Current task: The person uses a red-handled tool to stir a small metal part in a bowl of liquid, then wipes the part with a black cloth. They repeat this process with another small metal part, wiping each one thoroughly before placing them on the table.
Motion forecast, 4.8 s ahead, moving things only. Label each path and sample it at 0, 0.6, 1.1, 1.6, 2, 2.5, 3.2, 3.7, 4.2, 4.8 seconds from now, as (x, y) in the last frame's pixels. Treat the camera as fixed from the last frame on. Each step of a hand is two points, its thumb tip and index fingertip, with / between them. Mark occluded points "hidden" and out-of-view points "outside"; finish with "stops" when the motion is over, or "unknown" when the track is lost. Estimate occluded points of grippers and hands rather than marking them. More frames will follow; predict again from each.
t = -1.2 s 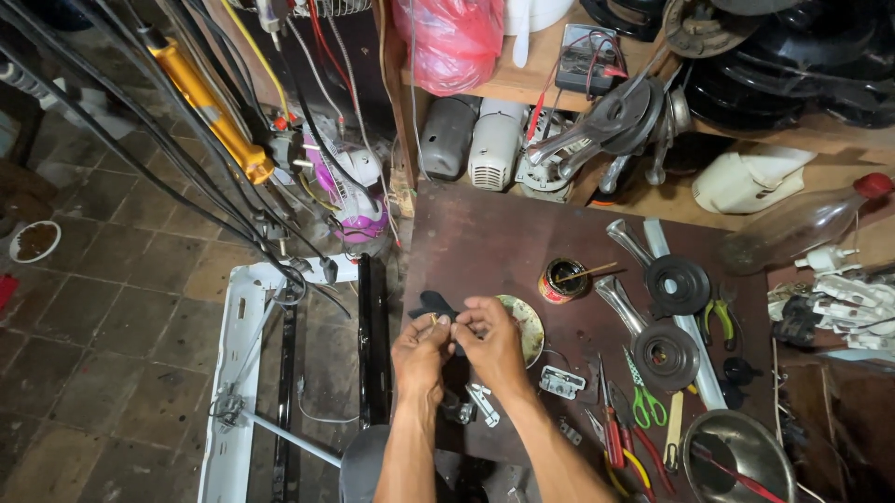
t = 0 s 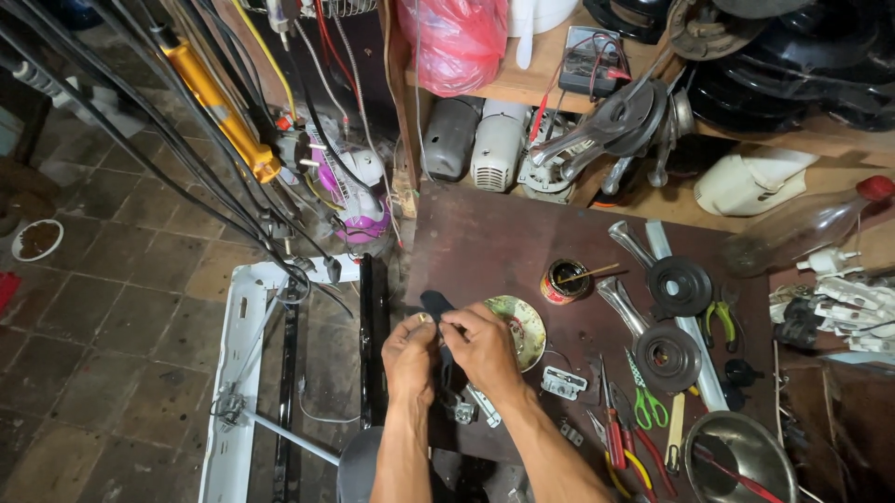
small brass part: (424, 319) (419, 319) (407, 297) (427, 281) (446, 284) (448, 294) (433, 299) outside outside outside
black cloth: (439, 313) (439, 313) (439, 313) (450, 292) (448, 290) (442, 294) (447, 307) stops
left hand: (434, 321)/(431, 317) (429, 318)/(422, 317) (419, 298)/(409, 293) (432, 282)/(428, 280) (444, 289)/(444, 280) (454, 300)/(451, 290) (439, 304)/(433, 290) outside/(595, 493) outside outside
right hand: (441, 327)/(441, 319) (440, 327)/(444, 324) (502, 360)/(499, 348) (576, 456)/(577, 456) (572, 466)/(573, 489) (571, 478)/(570, 460) (584, 481)/(584, 474) outside/(618, 498) outside outside

